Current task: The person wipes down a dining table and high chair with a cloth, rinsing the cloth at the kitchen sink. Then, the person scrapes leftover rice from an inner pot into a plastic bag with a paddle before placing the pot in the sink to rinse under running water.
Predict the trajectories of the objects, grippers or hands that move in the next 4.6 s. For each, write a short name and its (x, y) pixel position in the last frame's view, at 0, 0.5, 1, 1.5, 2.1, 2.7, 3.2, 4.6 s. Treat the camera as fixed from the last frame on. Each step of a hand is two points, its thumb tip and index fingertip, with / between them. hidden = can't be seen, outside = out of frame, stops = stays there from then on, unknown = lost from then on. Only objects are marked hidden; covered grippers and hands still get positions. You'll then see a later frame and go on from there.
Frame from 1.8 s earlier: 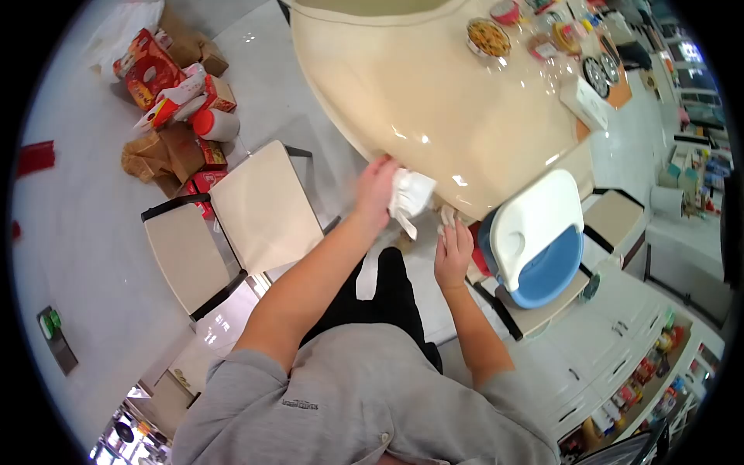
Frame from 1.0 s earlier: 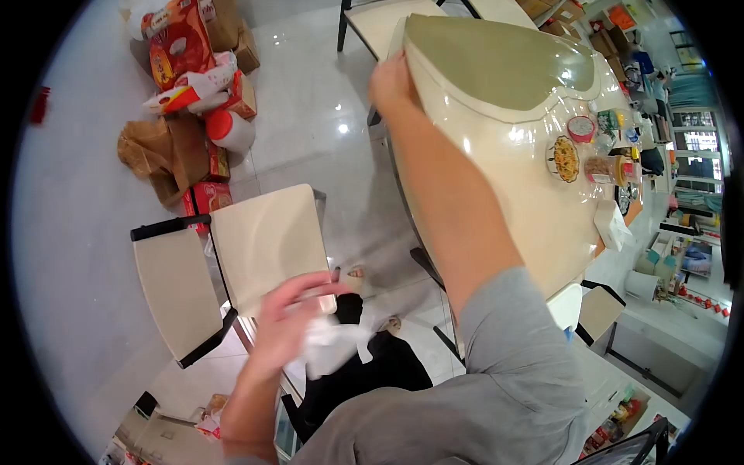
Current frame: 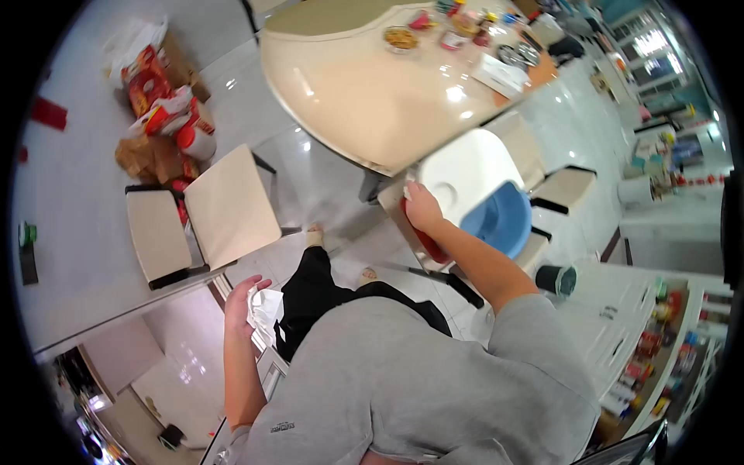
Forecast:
crumpled white tissue: (265, 312) (358, 201) (359, 219) (336, 265) (309, 340) (293, 345) (265, 355) (166, 433)
beige cleaning cloth: (410, 188) (452, 234) (467, 280) (440, 276) (397, 186) (388, 203) (319, 291) (135, 404)
left hand: (252, 279)/(261, 275) (363, 182)/(364, 158) (369, 199)/(368, 195) (336, 239)/(334, 240) (299, 324)/(301, 326) (284, 330)/(287, 332) (251, 336)/(255, 336) (159, 436)/(161, 433)
right hand: (410, 199)/(411, 181) (465, 231)/(451, 218) (480, 273)/(473, 269) (449, 270)/(439, 266) (386, 198)/(390, 183) (387, 207)/(386, 202) (324, 293)/(317, 286) (132, 403)/(133, 403)

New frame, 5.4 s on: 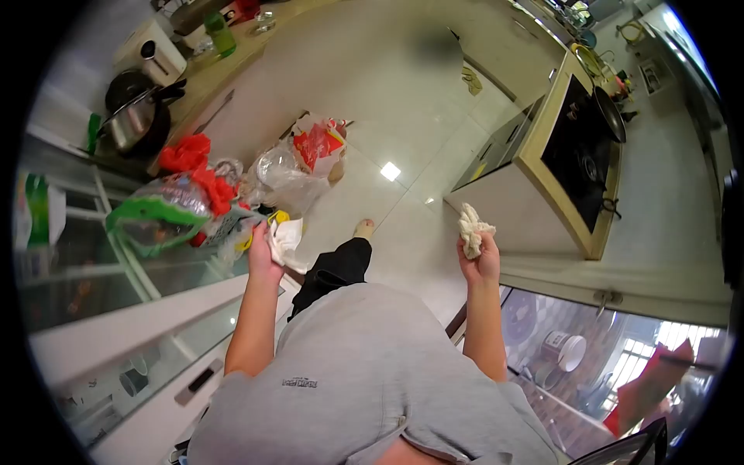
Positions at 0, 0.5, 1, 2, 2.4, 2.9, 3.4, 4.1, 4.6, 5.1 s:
crumpled white tissue: (285, 239) (443, 63) (407, 23) outside outside outside outside outside outside (537, 4)
beige cleaning cloth: (472, 230) (541, 142) (549, 30) (550, 28) (555, 31) (548, 12) outside outside outside (543, 6)
left hand: (266, 221)/(277, 216) (435, 47)/(442, 52) (402, 11)/(409, 17) outside outside (547, 10)/(545, 10) outside outside outside (542, 4)/(541, 5)
right hand: (477, 233)/(474, 222) (546, 142)/(543, 138) (553, 31)/(550, 30) (552, 26)/(549, 30) (556, 29)/(556, 32) (566, 26)/(567, 26) (572, 32)/(576, 33) (561, 8)/(559, 11) stops

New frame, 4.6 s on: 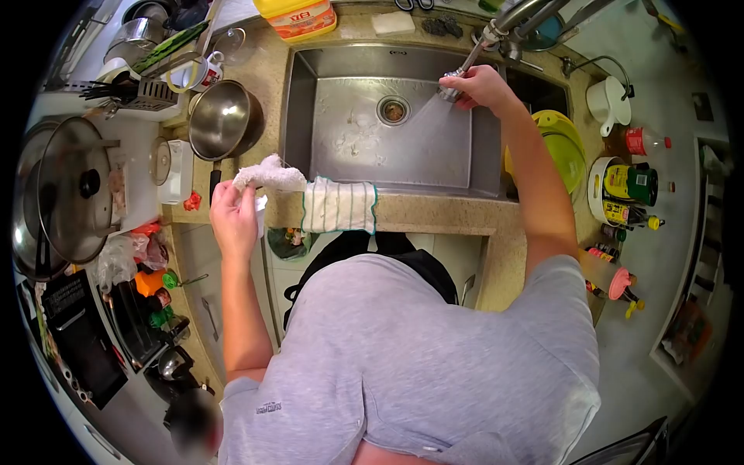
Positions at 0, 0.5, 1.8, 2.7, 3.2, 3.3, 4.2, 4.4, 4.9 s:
crumpled white tissue: (259, 212) (342, 161) (267, 191) (268, 199) (226, 238) (231, 239) (266, 277) (274, 264) (320, 234)
beige cleaning cloth: (271, 176) (359, 128) (445, 91) (445, 83) (452, 89) (450, 90) (453, 115) (447, 128) (460, 129)
chrome faucet spray head: (451, 88) (442, 74) (459, 68) stops
left hand: (250, 185)/(248, 180) (356, 124)/(357, 122) (259, 196)/(248, 186) (267, 207)/(258, 191) (223, 243)/(220, 238) (227, 244)/(226, 239) (246, 260)/(258, 263) (253, 233)/(265, 245) (311, 192)/(318, 206)
right hand: (442, 80)/(451, 87) (432, 68)/(440, 77) (454, 74)/(441, 72) (452, 69)/(441, 69) (438, 69)/(437, 73) (434, 74)/(437, 76) (424, 97)/(429, 105) (440, 109)/(436, 114) (464, 106)/(466, 117)

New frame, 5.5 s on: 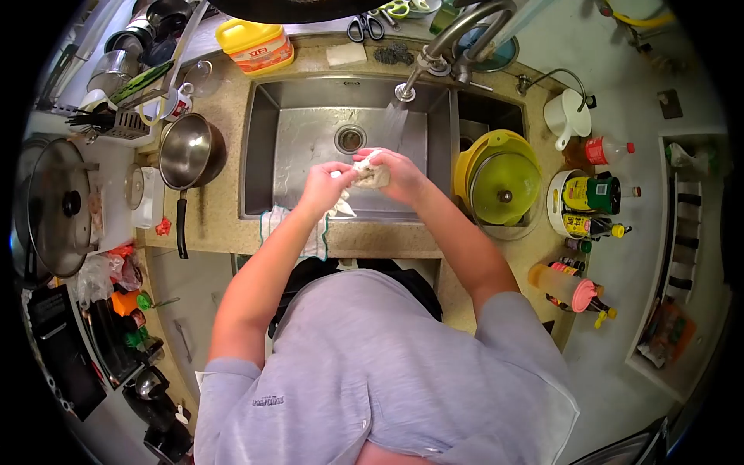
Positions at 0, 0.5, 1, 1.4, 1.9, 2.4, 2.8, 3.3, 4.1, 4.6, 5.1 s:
crumpled white tissue: (342, 205) (317, 189) (293, 162) (316, 185) (331, 217) (377, 177) (350, 196) (254, 235) (264, 270) stops
beige cleaning cloth: (370, 171) (344, 165) (339, 143) (358, 171) (359, 235) (373, 234) stops
chrome faucet spray head: (403, 94) (403, 94) (403, 94) (403, 94) (403, 94) (403, 94) (403, 94) (403, 94) (403, 94) (405, 95) (364, 81)
left hand: (357, 174)/(356, 170) (348, 158)/(347, 157) (303, 133)/(300, 138) (328, 188)/(334, 182) (326, 188)/(342, 198) (332, 188)/(374, 197) (330, 202)/(332, 190) (236, 256)/(228, 242) (218, 291)/(229, 292) (254, 306)/(262, 309) (267, 320)/(276, 323)
right hand: (374, 157)/(362, 151) (364, 178)/(359, 154) (378, 150)/(377, 150) (405, 180)/(400, 178) (364, 243)/(366, 217) (387, 167)/(367, 172) (399, 159)/(398, 156) (444, 123)/(445, 119) (464, 141)/(468, 142) (390, 110)/(408, 92) (372, 77)/(374, 75)

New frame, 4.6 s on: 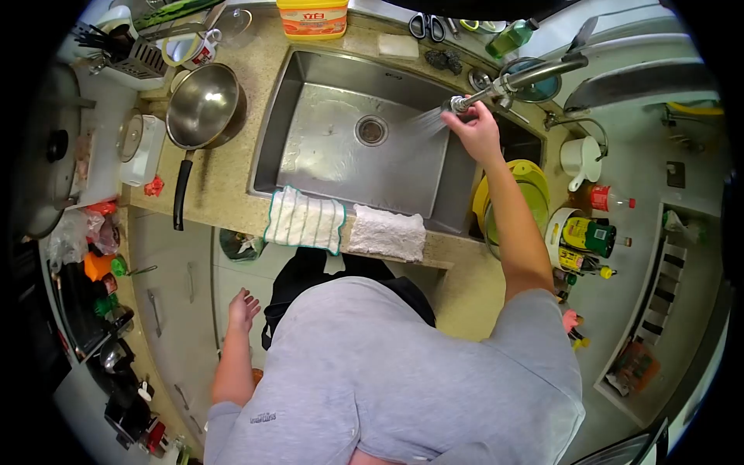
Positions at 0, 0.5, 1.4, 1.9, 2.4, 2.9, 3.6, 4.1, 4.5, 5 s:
chrome faucet spray head: (457, 107) (424, 82) (431, 112) (462, 114) stops
small red packet: (153, 186) (153, 186) (153, 186) (153, 186) (153, 186) (153, 186) (153, 186) (153, 197) (120, 262) (146, 199)
left hand: (242, 288)/(248, 291) (254, 304)/(262, 308) (256, 309)/(264, 313) (258, 309)/(266, 313) (265, 331)/(272, 333) (278, 346)/(282, 349) (256, 395)/(261, 391) (305, 392)/(307, 392) (289, 385)/(293, 384) (297, 391)/(302, 389)
right hand: (445, 119)/(462, 105) (440, 82)/(438, 80) (444, 103)/(442, 105) (462, 123)/(466, 118) (510, 115)/(516, 112) (431, 153)/(409, 160) (164, 234)/(152, 207) (161, 216)/(156, 204) (122, 262)/(123, 260) (154, 218)/(147, 205)

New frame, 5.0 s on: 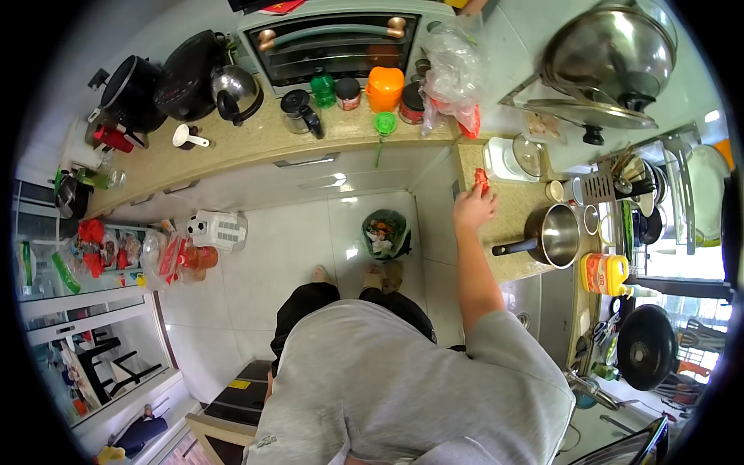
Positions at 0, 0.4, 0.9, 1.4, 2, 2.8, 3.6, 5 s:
green bottle lid with straw: (385, 123) (384, 122) (226, 156) (100, 201) (75, 172) stops
left hand: (273, 351)/(274, 352) (252, 326)/(252, 325) (172, 206)/(182, 202) (86, 205)/(97, 195) (77, 165)/(73, 170) (142, 168)/(138, 161) (152, 155)/(152, 154) (292, 196)/(293, 195)
right hand: (468, 193)/(481, 186) (368, 126)/(395, 119) (212, 170)/(216, 140) (135, 187)/(134, 168) (155, 164)/(158, 158) (191, 142)/(198, 131) (177, 149)/(169, 156) (332, 200)/(321, 203)

